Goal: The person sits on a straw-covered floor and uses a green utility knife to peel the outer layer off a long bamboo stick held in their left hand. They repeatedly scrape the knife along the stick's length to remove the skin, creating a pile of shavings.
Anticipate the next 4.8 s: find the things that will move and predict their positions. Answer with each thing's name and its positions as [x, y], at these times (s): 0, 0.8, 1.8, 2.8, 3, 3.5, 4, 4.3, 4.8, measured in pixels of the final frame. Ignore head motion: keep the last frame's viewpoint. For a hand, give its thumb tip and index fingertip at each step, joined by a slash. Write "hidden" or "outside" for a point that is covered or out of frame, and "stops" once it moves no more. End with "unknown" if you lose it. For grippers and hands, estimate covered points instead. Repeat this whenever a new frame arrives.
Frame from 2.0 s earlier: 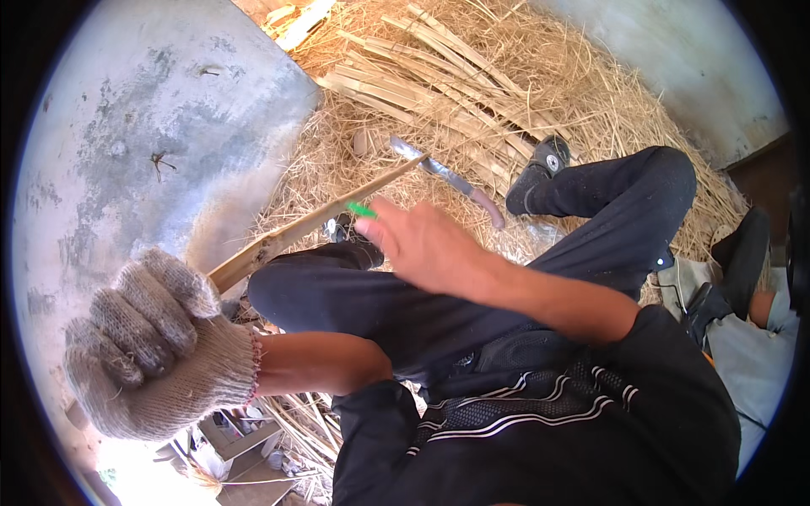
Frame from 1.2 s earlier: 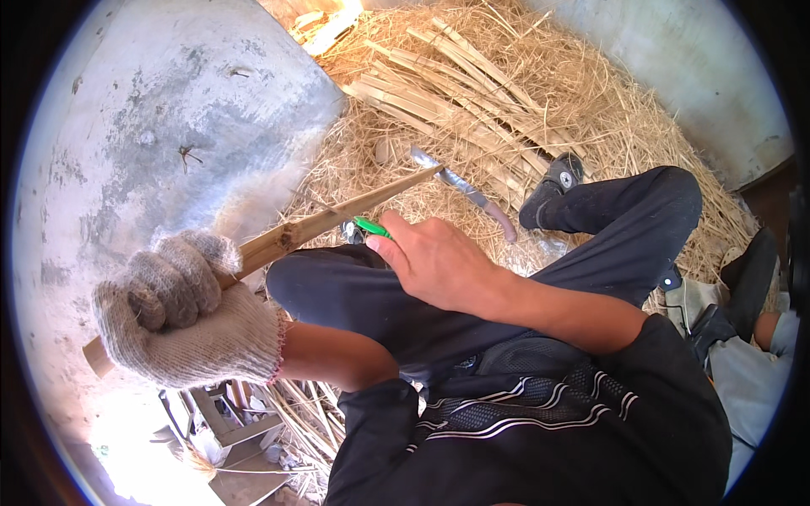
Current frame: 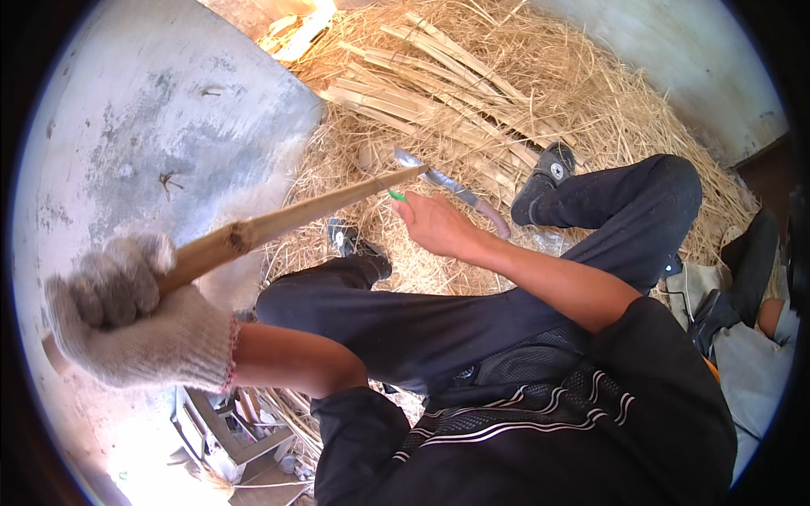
long bamboo stick: [278, 223] [271, 257] [268, 251] [278, 255] [279, 253] [266, 263] [269, 263] [272, 254] [269, 267]
green utility knife: [397, 196] [362, 187] [362, 216] [365, 230] [372, 221] [346, 232] [387, 208] [379, 205] [360, 214]
left hand: [52, 279]/[102, 339] [70, 325]/[125, 375] [75, 345]/[135, 383] [90, 359]/[138, 391] [85, 359]/[135, 388] [88, 350]/[135, 383] [96, 354]/[137, 386] [86, 338]/[134, 379] [90, 355]/[139, 391]
right hand: [393, 205]/[406, 213] [366, 197]/[373, 197] [367, 231]/[383, 226] [377, 235]/[389, 234] [372, 236]/[387, 234] [353, 242]/[375, 240] [377, 222]/[397, 219] [372, 218]/[391, 215] [366, 226]/[385, 223]

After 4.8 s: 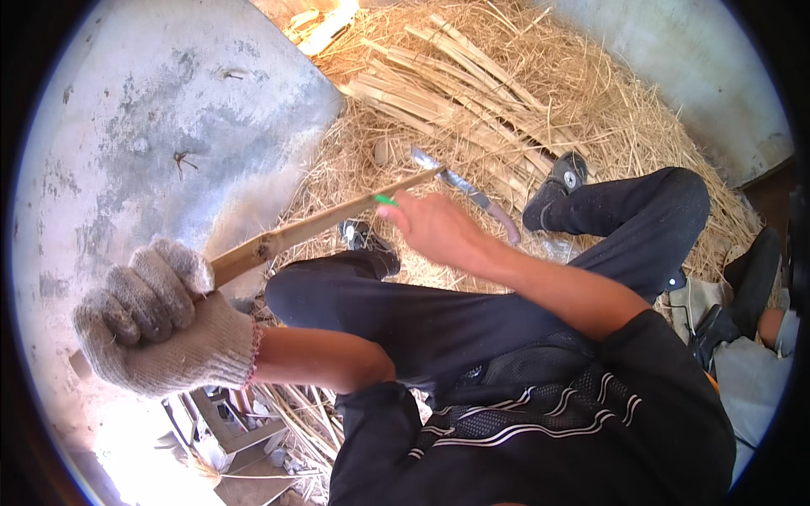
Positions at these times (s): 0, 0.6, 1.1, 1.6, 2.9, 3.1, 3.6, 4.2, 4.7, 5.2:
long bamboo stick: [301, 231] [304, 220] [289, 229] [293, 221] [290, 223] [294, 226] [295, 239] [298, 255] [307, 255] [308, 258]
green utility knife: [385, 200] [435, 192] [381, 199] [419, 190] [413, 190] [356, 220] [345, 267] [333, 273] [383, 234] [351, 264]
left hand: [88, 304]/[138, 352] [79, 286]/[129, 339] [93, 286]/[125, 327] [90, 287]/[122, 324] [84, 292]/[127, 335] [84, 307]/[132, 347] [80, 328]/[146, 372] [90, 367]/[155, 385] [99, 359]/[166, 386] [99, 368]/[162, 390]
right hand: [391, 212]/[408, 212] [425, 199]/[434, 206] [394, 204]/[408, 206] [408, 197]/[422, 205] [412, 204]/[414, 200] [366, 237]/[377, 230] [357, 279]/[378, 270] [348, 292]/[370, 277] [380, 264]/[402, 250] [369, 270]/[389, 257]

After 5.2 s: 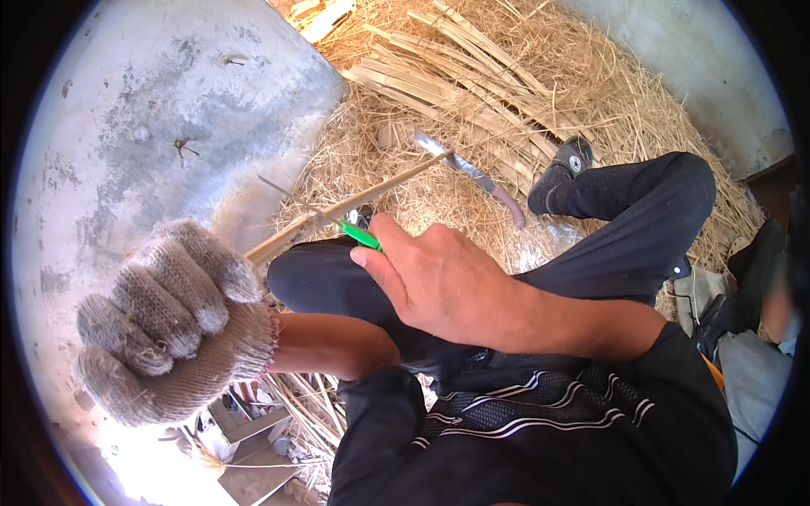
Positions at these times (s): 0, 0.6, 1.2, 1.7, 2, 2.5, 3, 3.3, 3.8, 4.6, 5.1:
long bamboo stick: [319, 219] [341, 215] [338, 218] [321, 226] [329, 216] [336, 199] [340, 185] [330, 176] [319, 189] [327, 189] [326, 185]
green utility knife: [361, 235] [398, 212] [377, 236] [398, 223] [361, 246] [406, 198] [427, 197] [401, 189] [393, 199] [399, 184] [435, 176]
left hand: [90, 335]/[158, 361] [108, 373]/[171, 373] [120, 382]/[175, 378] [106, 341]/[158, 350] [100, 359]/[162, 361] [82, 320]/[153, 361] [75, 269]/[147, 338] [71, 251]/[132, 301] [69, 256]/[131, 303] [75, 263]/[137, 326] [63, 263]/[134, 324]
right hand: [379, 241]/[399, 230] [401, 236]/[426, 236] [381, 261]/[410, 251] [403, 244]/[425, 236] [367, 277]/[394, 263] [408, 221]/[427, 222] [422, 212]/[437, 213] [397, 210]/[408, 202] [402, 208]/[412, 210] [408, 186]/[423, 207] [424, 181]/[441, 195]

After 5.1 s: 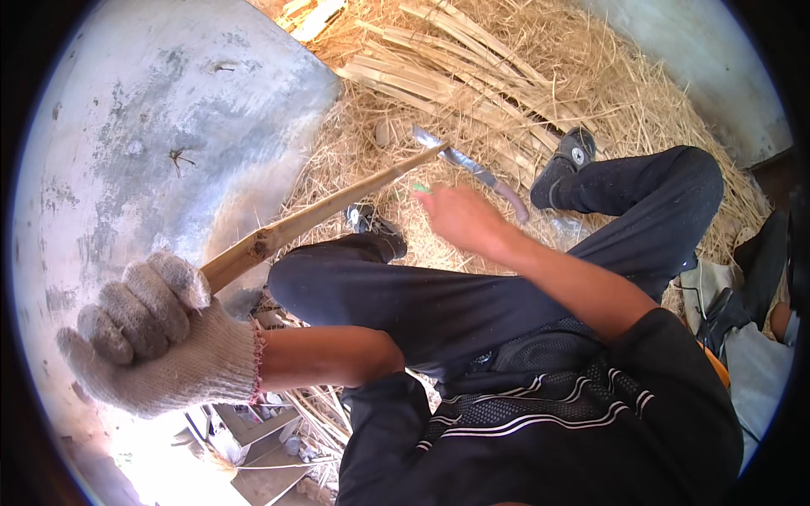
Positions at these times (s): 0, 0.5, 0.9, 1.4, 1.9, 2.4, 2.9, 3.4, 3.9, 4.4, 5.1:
long bamboo stick: [297, 224] [286, 230] [284, 233] [277, 234] [264, 249] [258, 247] [290, 223] [288, 213] [291, 212] [287, 213] [281, 232]
green utility knife: [420, 188] [387, 194] [376, 199] [363, 193] [376, 193] [416, 161] [398, 198] [447, 182] [399, 186] [427, 179] [383, 188]
left hand: [67, 329]/[137, 376] [73, 324]/[133, 367] [77, 333]/[137, 371] [84, 324]/[136, 363] [100, 310]/[138, 350] [87, 320]/[134, 363] [80, 326]/[125, 353] [72, 312]/[124, 359] [74, 318]/[123, 352] [76, 315]/[126, 356] [79, 320]/[132, 362]
right hand: [408, 195]/[428, 207] [392, 204]/[414, 220] [385, 191]/[405, 204] [364, 206]/[386, 205] [365, 202]/[389, 205] [420, 175]/[429, 172] [403, 203]/[413, 197] [431, 195]/[441, 194] [396, 196]/[411, 195] [412, 189]/[424, 187] [391, 203]/[406, 195]

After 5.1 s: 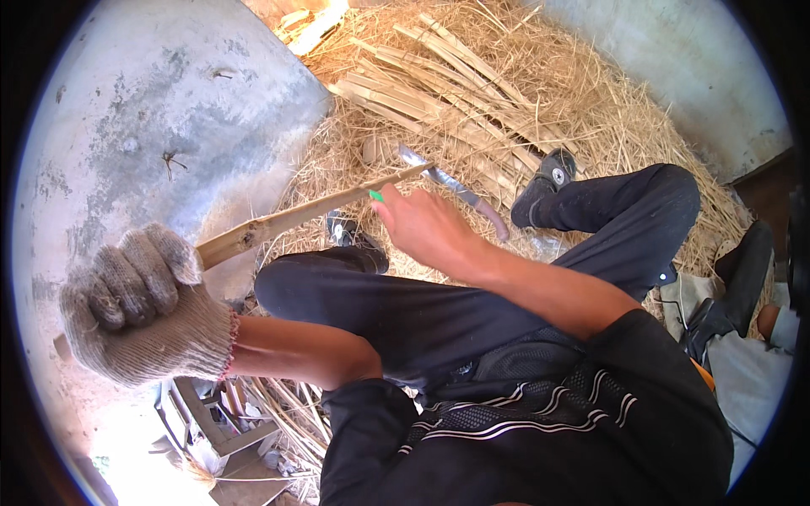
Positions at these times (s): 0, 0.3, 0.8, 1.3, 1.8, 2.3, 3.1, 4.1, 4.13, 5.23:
long bamboo stick: [283, 220] [277, 223] [293, 210] [278, 216] [274, 215] [269, 207] [262, 201] [269, 205] [270, 205] [253, 208]
green utility knife: [376, 195] [371, 197] [402, 190] [383, 190] [426, 174] [419, 177] [447, 159] [396, 182] [401, 177] [474, 167]
left hand: [71, 284]/[120, 337] [77, 269]/[117, 325] [67, 272]/[119, 332] [72, 258]/[116, 315] [78, 263]/[113, 316] [77, 252]/[105, 294] [76, 242]/[99, 272] [81, 262]/[98, 271] [81, 260]/[98, 268] [86, 234]/[108, 275]
right hand: [383, 210]/[398, 203] [393, 204]/[404, 202] [392, 197]/[407, 199] [387, 198]/[400, 195] [419, 184]/[432, 185] [419, 183]/[429, 184] [459, 178]/[468, 182] [401, 193]/[408, 192] [401, 193]/[408, 192] [474, 180]/[475, 171]

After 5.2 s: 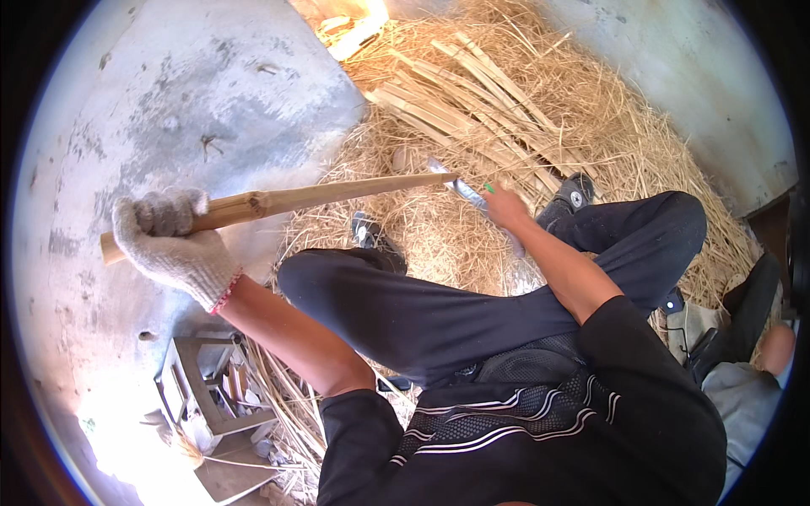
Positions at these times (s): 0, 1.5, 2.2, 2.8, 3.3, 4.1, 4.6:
long bamboo stick: [291, 200] [305, 167] [341, 141] [317, 169] [305, 194] [308, 179] [321, 172]
green utility knife: [490, 188] [445, 182] [501, 185] [447, 170] [487, 163] [438, 189] hidden
left hand: [132, 197]/[148, 237] [132, 132]/[133, 181] [151, 82]/[147, 131] [131, 137]/[138, 189] [129, 186]/[138, 231] [133, 166]/[138, 212] [137, 154]/[145, 202]
right hand: [489, 200]/[490, 192] [445, 187]/[449, 191] [479, 175]/[486, 170] [433, 177]/[442, 181] [475, 170]/[485, 176] [439, 197]/[444, 198] [474, 206]/[479, 202]

